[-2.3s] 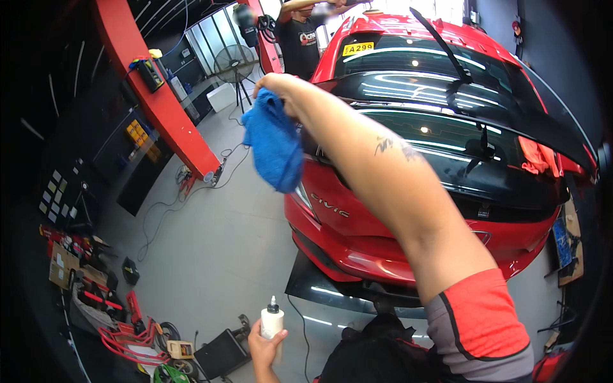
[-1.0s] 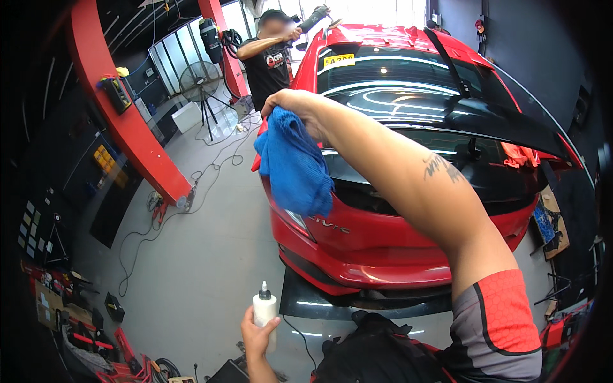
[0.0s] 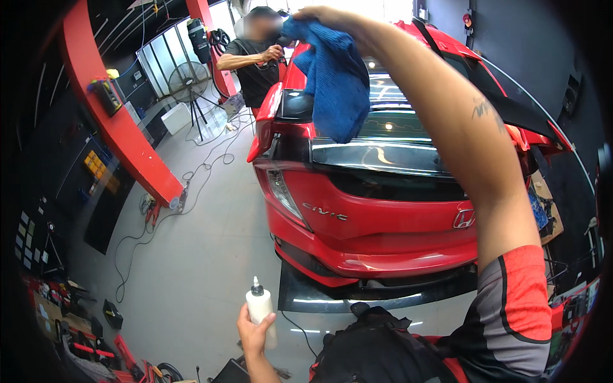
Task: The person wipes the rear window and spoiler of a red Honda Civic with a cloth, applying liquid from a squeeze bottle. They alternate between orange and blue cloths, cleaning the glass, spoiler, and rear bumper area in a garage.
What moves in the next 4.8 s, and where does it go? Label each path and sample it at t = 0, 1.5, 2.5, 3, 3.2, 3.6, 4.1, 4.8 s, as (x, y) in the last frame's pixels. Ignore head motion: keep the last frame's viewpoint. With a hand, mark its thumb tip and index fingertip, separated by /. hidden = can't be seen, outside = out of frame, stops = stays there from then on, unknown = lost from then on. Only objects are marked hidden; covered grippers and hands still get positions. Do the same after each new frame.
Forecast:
blue microfiber cloth: (335, 81) (326, 68) (306, 71) (288, 108) (295, 100) (290, 82) (308, 89) (287, 84)
white squeeze bottle: (261, 309) (278, 320) (279, 292) (264, 274) (261, 275) (263, 274) (258, 279) (263, 272)
left hand: (276, 314)/(258, 301) (287, 321)/(272, 312) (289, 294)/(274, 286) (274, 276)/(261, 267) (271, 276)/(259, 269) (271, 275)/(262, 267) (266, 278)/(256, 272) (271, 275)/(261, 267)
right hand: (287, 6)/(286, 19) (289, 108)/(280, 97) (280, 117)/(270, 112) (293, 108)/(281, 104) (300, 98)/(287, 94) (303, 107)/(296, 106) (313, 86)/(301, 84) (305, 104)/(294, 102)

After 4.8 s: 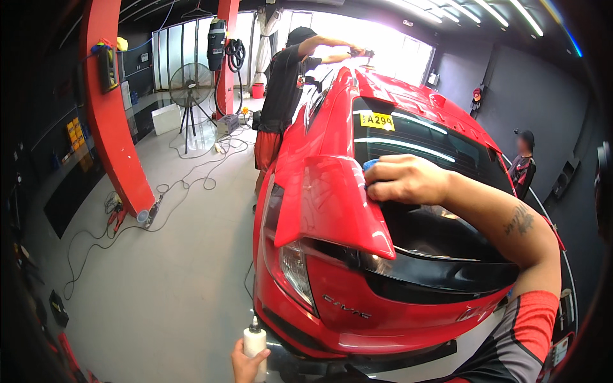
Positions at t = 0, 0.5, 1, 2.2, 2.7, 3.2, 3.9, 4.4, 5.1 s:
blue microfiber cloth: (371, 167) (391, 175) (366, 185) (365, 183) (378, 180) (395, 177) stops
white squeeze bottle: (255, 347) (258, 344) (255, 348) (258, 347) (256, 350) (261, 345) (260, 340) stops
left hand: (266, 352)/(252, 340) (268, 350)/(254, 334) (269, 354)/(254, 340) (269, 354)/(255, 340) (268, 357)/(252, 342) (273, 353)/(259, 337) (270, 347)/(256, 332) (275, 343)/(261, 329) (274, 343)/(260, 328)
right hand: (385, 202)/(375, 197) (387, 230)/(380, 228) (369, 189)/(359, 178) (367, 180)/(358, 174) (375, 206)/(365, 199) (386, 238)/(384, 233) (389, 240)/(387, 235) (388, 247)/(381, 241) (387, 244)/(379, 233)

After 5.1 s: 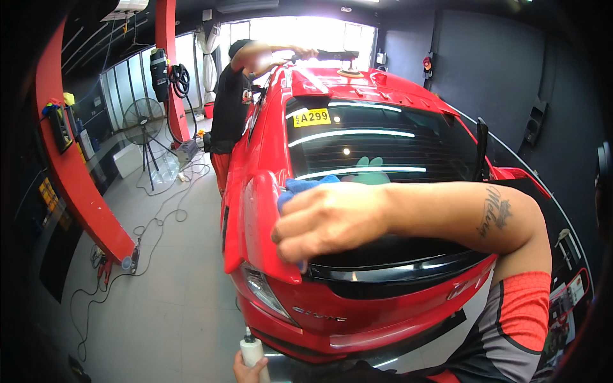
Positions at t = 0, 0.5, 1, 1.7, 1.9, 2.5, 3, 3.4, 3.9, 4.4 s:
blue microfiber cloth: (302, 190) (310, 200) (296, 175) (277, 175) (284, 207) (335, 168) (275, 187) (271, 186) (315, 176) (317, 177)
white squeeze bottle: (253, 355) (254, 355) (253, 359) (250, 365) (251, 365) (244, 370) (249, 375) (254, 381) (257, 376) (260, 368)
left hand: (265, 360)/(250, 348) (267, 359)/(250, 347) (266, 365)/(250, 354) (263, 370)/(246, 358) (265, 369)/(247, 356) (257, 375)/(240, 361) (263, 379)/(246, 367) outside/(250, 372) (271, 380)/(253, 368) (274, 371)/(257, 358)
right hand: (308, 260)/(292, 253) (310, 282)/(296, 277) (295, 241)/(281, 235) (280, 181)/(266, 170) (284, 214)/(267, 200) (276, 153)/(257, 139) (282, 184)/(268, 178) (279, 183)/(263, 177) (284, 242)/(267, 231) (286, 239)/(267, 232)

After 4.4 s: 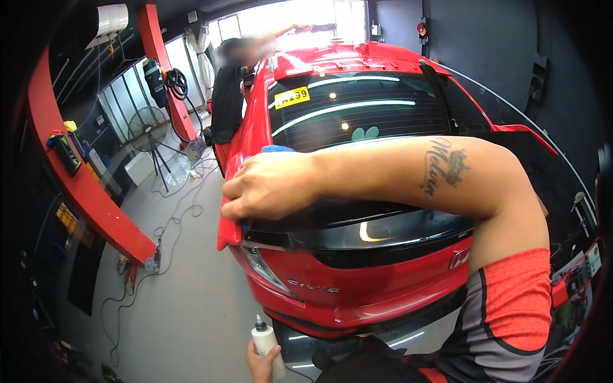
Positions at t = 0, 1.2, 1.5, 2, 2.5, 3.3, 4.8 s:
blue microfiber cloth: (273, 151) (249, 193) (253, 177) (253, 214) (250, 181) (275, 157) (262, 263)
white squeeze bottle: (265, 344) (267, 334) (268, 341) (266, 336) (268, 338) (258, 353) (235, 360)
left hand: (278, 347)/(263, 334) (278, 338)/(264, 328) (279, 344)/(264, 334) (279, 338)/(262, 330) (281, 340)/(265, 331) (269, 356)/(253, 345) (251, 358)/(230, 327)
right hand: (251, 211)/(233, 206) (250, 184)/(238, 178) (255, 176)/(243, 168) (258, 205)/(246, 197) (255, 172)/(242, 165) (252, 157)/(241, 151) (222, 355)/(207, 338)

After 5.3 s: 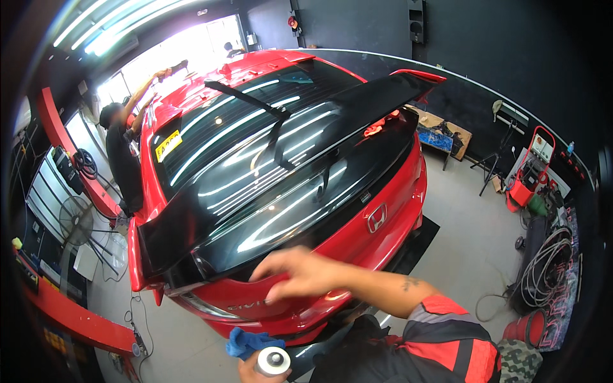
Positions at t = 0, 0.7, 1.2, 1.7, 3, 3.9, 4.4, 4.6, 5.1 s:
blue microfiber cloth: (249, 343) (283, 358) (262, 382) outside outside outside outside outside outside
white squeeze bottle: (273, 363) (316, 360) outside outside outside outside outside outside outside
orange microfiber cloth: (379, 124) (373, 134) (339, 288) (125, 261) (236, 336) (168, 370) (184, 237) (187, 212) (325, 359)
left hand: (291, 371)/(272, 350) (332, 360)/(308, 354) (317, 382)/(294, 377) outside outside outside outside outside outside
right hand: (271, 303)/(255, 277) (355, 120)/(354, 110) (333, 254)/(318, 247) (116, 287)/(103, 250) (222, 323)/(214, 307) (187, 379)/(160, 364) (154, 260)/(149, 245) (159, 253)/(155, 240) (318, 355)/(308, 355)

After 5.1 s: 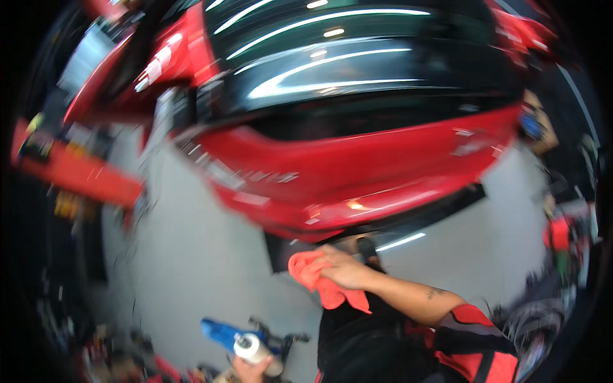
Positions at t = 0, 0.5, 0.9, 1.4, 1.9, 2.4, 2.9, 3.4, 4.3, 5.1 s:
blue microfiber cloth: (225, 334) (309, 265) (424, 241) (471, 180) (532, 145) (547, 163) (551, 176) (565, 192) (563, 139) (554, 127)
white squeeze bottle: (255, 352) (326, 296) (432, 274) (480, 216) (537, 176) (576, 192) (575, 192) (580, 194) (571, 163) (567, 152)
orange microfiber cloth: (324, 280) (408, 268) (505, 153) (476, 34) stops
left hand: (265, 353)/(250, 338) (336, 311)/(327, 286) (441, 291)/(428, 266) (488, 238)/(479, 214) (542, 194)/(535, 170) (545, 185)/(547, 180) (549, 193)/(549, 187) (567, 179)/(564, 180) (561, 125)/(560, 127) (551, 117)/(549, 111)
right hand: (318, 271)/(307, 266) (420, 258)/(418, 247) (521, 173)/(528, 152) (525, 69)/(514, 53) (548, 185)/(553, 166) (573, 200)/(575, 169) (573, 196)/(570, 175) (580, 202)/(575, 184) (572, 173)/(564, 151) (569, 151)/(552, 125)

